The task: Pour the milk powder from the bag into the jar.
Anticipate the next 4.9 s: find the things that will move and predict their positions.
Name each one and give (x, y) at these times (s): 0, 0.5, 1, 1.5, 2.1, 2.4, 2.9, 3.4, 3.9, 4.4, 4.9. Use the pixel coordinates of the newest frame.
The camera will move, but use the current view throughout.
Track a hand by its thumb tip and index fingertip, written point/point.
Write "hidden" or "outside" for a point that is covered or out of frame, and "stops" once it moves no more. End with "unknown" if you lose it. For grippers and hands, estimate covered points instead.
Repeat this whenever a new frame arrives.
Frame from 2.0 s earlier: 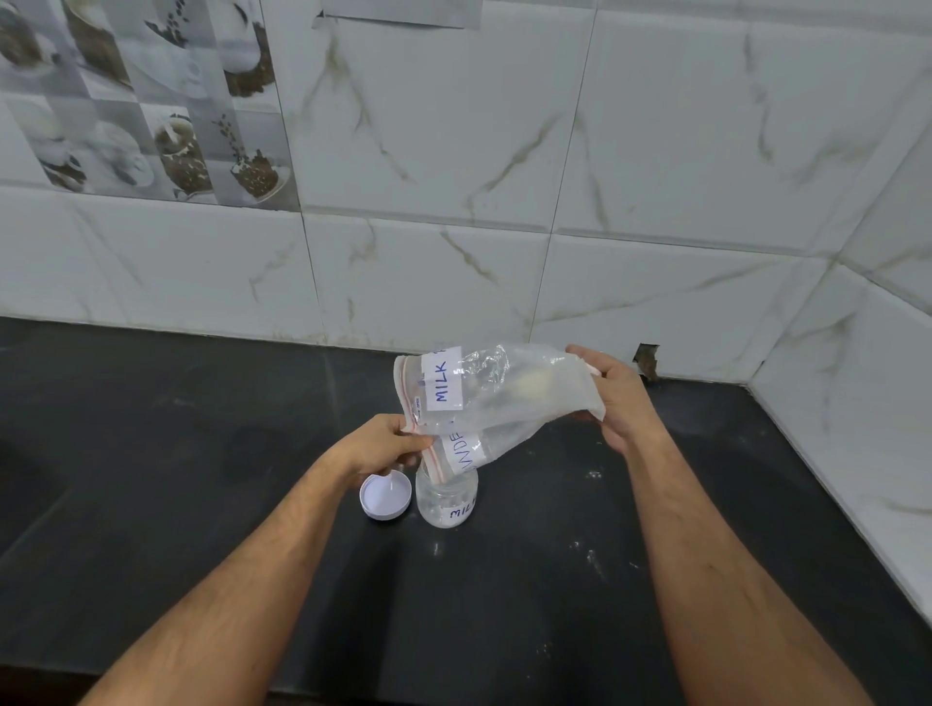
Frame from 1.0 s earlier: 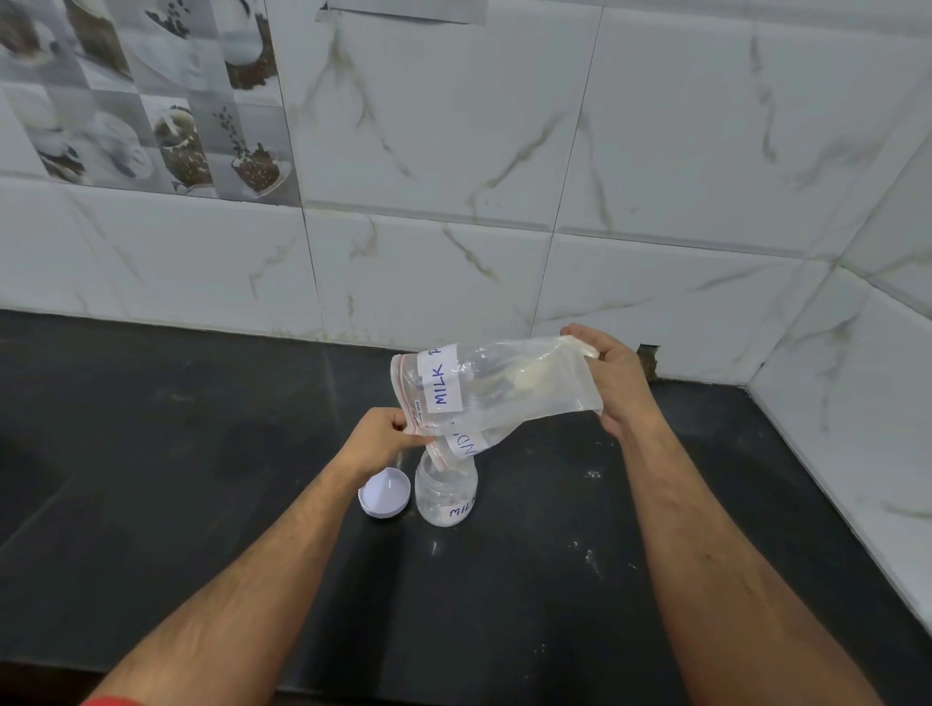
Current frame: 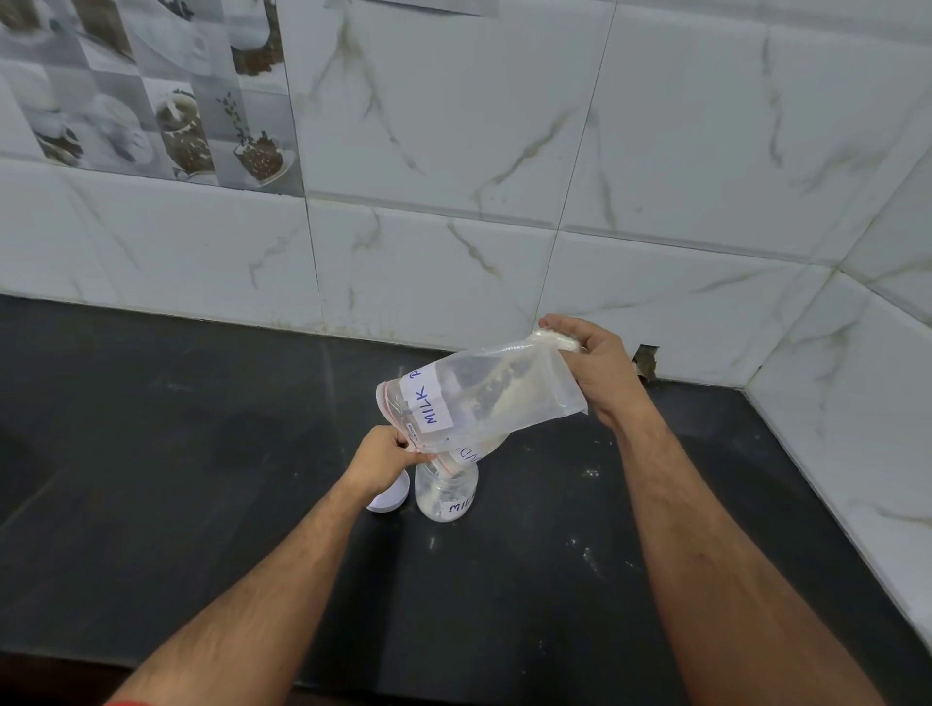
left hand: (434, 460)/(414, 461) (440, 459)/(415, 449) (437, 460)/(415, 453) (431, 458)/(412, 464) (428, 463)/(405, 471) (427, 462)/(404, 475) (429, 460)/(427, 457) (437, 461)/(412, 470) (426, 462)/(419, 461) (435, 460)/(433, 430) (432, 460)/(431, 428)
right hand: (535, 355)/(542, 322) (534, 359)/(537, 322) (576, 340)/(560, 334) (574, 347)/(554, 341) (587, 325)/(563, 344) (630, 319)/(573, 330) (546, 356)/(571, 357) (567, 360)/(560, 379) (578, 380)/(563, 354) (569, 365)/(550, 332) (563, 367)/(543, 332)

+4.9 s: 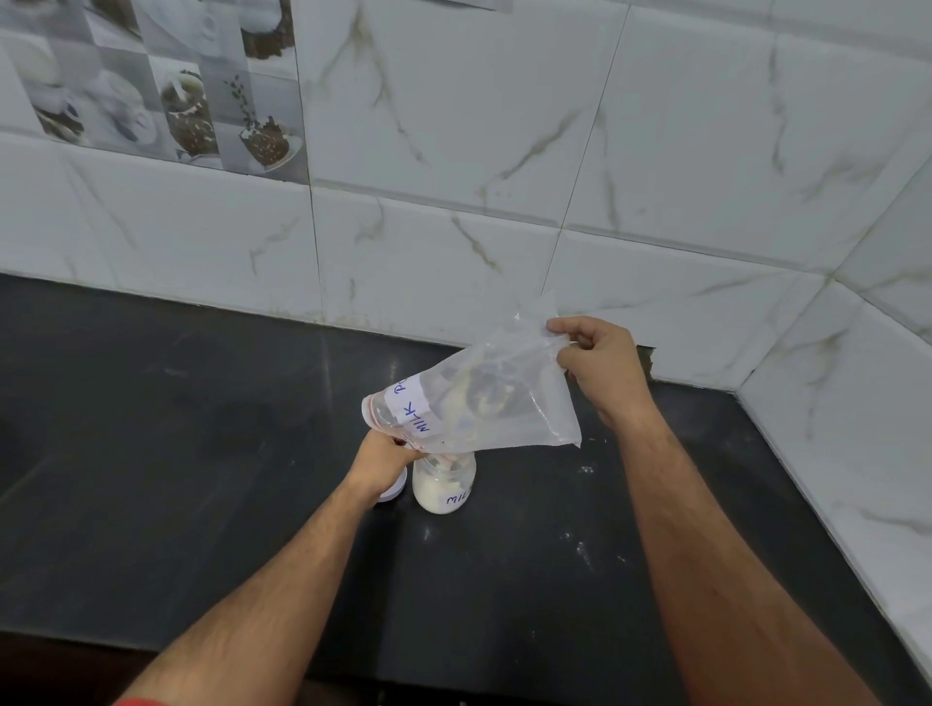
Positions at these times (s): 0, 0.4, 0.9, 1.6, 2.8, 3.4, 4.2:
clear zip bag labeled MILK POWDER: (484, 393) (490, 396) (499, 399) (534, 415) (527, 435) (522, 425) (530, 426)
left hand: (432, 451)/(431, 419) (429, 451)/(430, 422) (435, 449)/(413, 452) (452, 414)/(437, 419) (440, 410)/(449, 408) (431, 410)/(437, 410) (435, 420)/(438, 418)
right hand: (566, 363)/(547, 327) (571, 361)/(560, 341) (571, 354)/(578, 346) (597, 427)/(614, 419) (595, 386)/(565, 401) (576, 387)/(571, 386) (575, 380)/(571, 378)

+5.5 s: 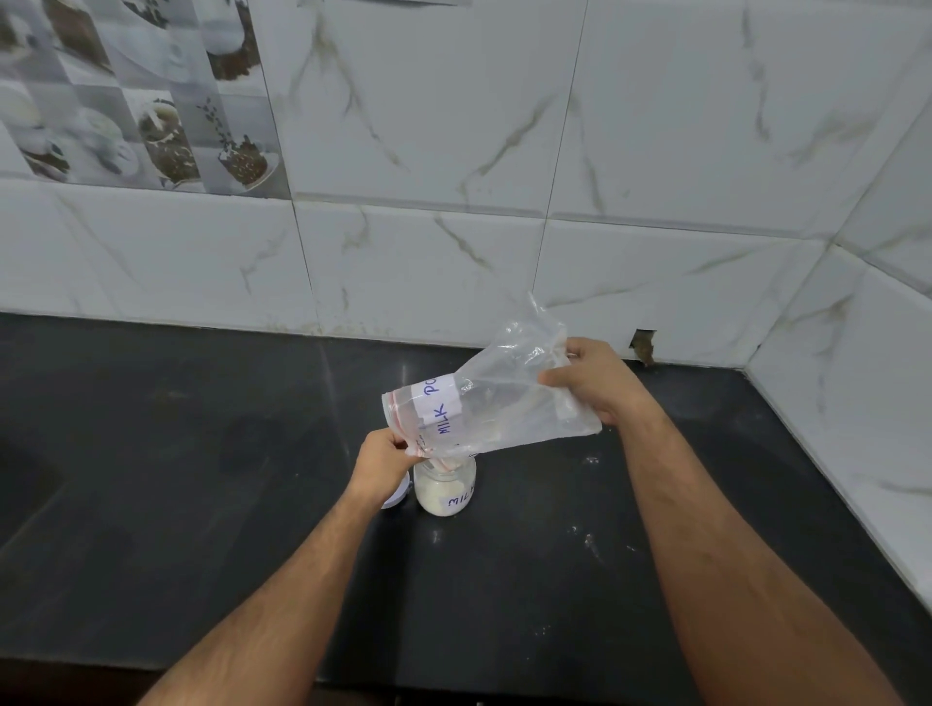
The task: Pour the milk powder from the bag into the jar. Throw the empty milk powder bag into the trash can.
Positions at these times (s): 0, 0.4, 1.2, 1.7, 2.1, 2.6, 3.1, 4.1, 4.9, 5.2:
clear zip bag labeled MILK POWDER: (498, 393) (459, 385) (470, 382) (475, 386) (480, 378) (494, 387) (517, 402) (658, 446) outside outside
left hand: (435, 452)/(433, 444) (433, 455)/(423, 428) (438, 450)/(433, 441) (436, 454)/(430, 453) (432, 449)/(430, 441) (446, 416)/(418, 430) (502, 393)/(472, 396) (574, 392)/(559, 379) (863, 568)/(860, 567) outside
right hand: (542, 385)/(536, 367) (495, 335)/(493, 332) (565, 361)/(487, 362) (499, 381)/(474, 379) (515, 379)/(493, 380) (545, 407)/(572, 360) (534, 401)/(537, 404) (761, 413)/(769, 423) outside outside

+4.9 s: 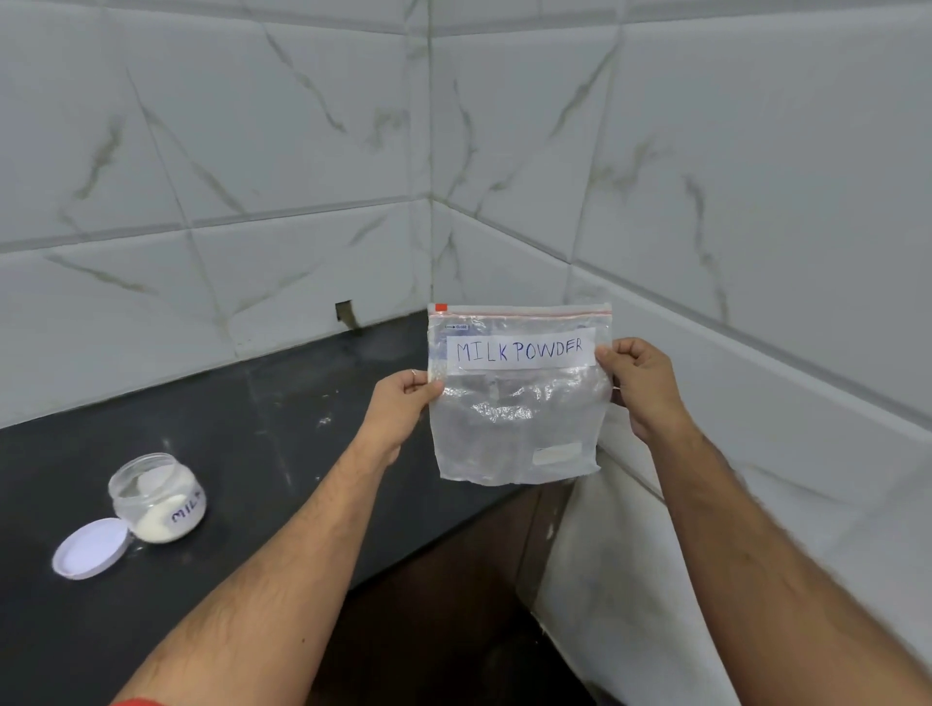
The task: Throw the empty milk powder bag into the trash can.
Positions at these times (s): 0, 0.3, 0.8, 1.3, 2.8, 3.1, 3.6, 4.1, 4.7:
clear zip bag labeled MILK POWDER: (518, 395) (570, 415) (607, 479) (618, 533) (659, 689) outside outside outside outside
left hand: (439, 385)/(443, 386) (492, 389)/(498, 390) (529, 435)/(517, 410) (552, 478)/(555, 481) (615, 670)/(616, 677) outside outside outside (552, 639)/(545, 592)
right hand: (599, 352)/(604, 359) (640, 408)/(636, 396) (685, 465)/(709, 419) (715, 556)/(712, 563) outside outside outside outside (582, 639)/(596, 614)

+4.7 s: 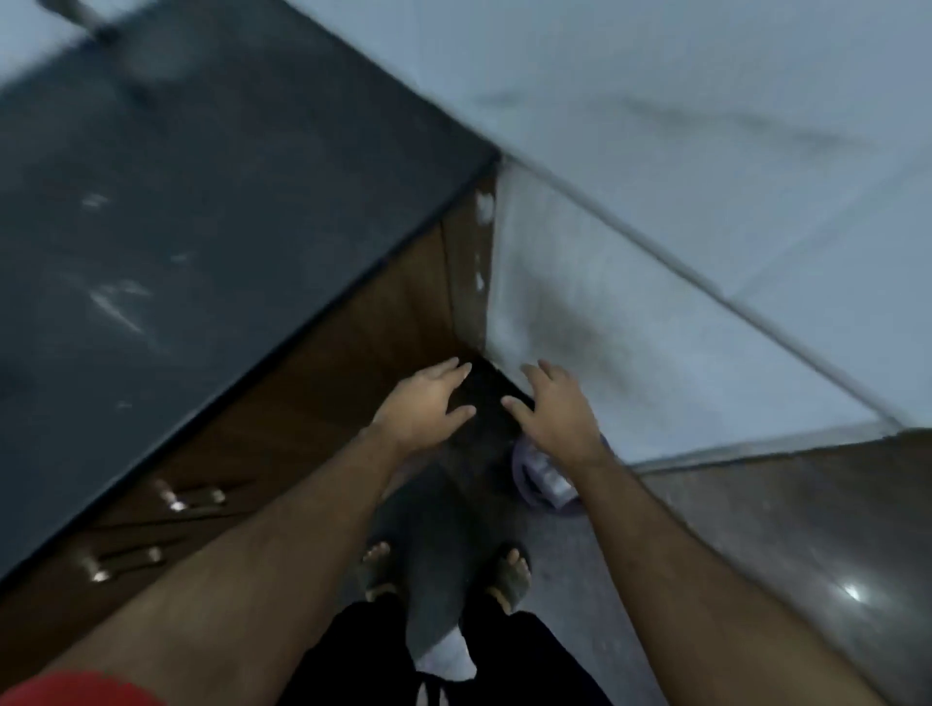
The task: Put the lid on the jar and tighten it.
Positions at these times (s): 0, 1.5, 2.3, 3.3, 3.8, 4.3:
left hand: (472, 405)/(465, 359) outside outside outside outside outside
right hand: (506, 396)/(524, 367) outside outside outside outside outside

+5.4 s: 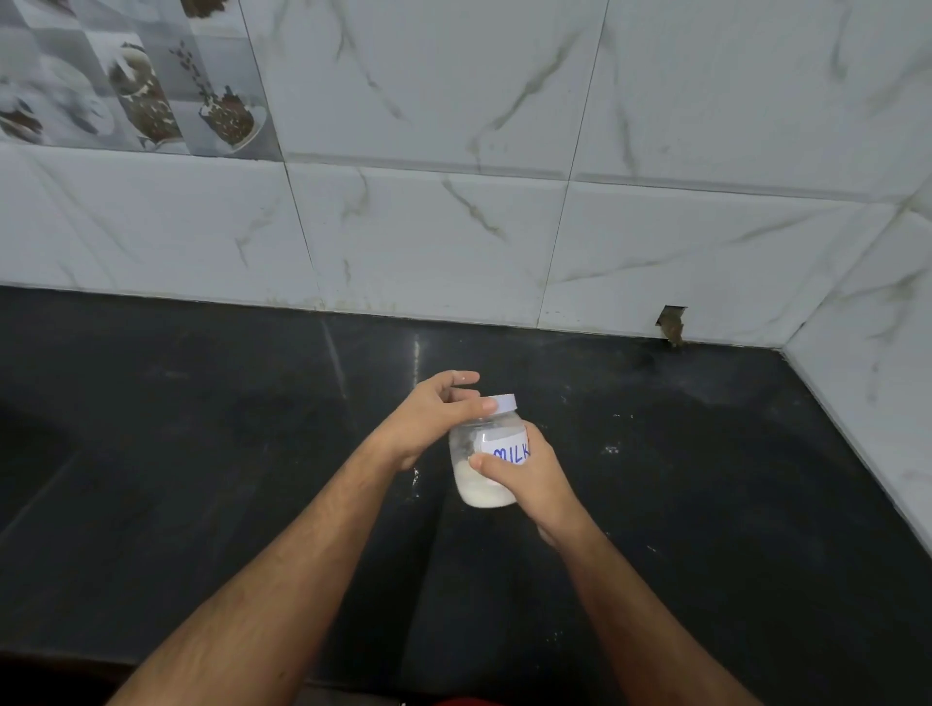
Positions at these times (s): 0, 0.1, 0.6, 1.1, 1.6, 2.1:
clear jar labeled MILK: (488, 457) (496, 453) (485, 459) (488, 466) (522, 461) (545, 399)
white jar lid: (491, 405) (496, 403) (486, 404) (488, 411) (523, 419) (553, 365)
left hand: (496, 408)/(481, 382) (479, 409)/(464, 382) (514, 404)/(485, 373) (515, 411)/(496, 379) (502, 428)/(504, 431) (527, 393)/(525, 373)
right hand: (469, 462)/(493, 421) (473, 459)/(504, 420) (451, 470)/(497, 419) (454, 478)/(505, 424) (530, 477)/(537, 437) (563, 416)/(556, 378)

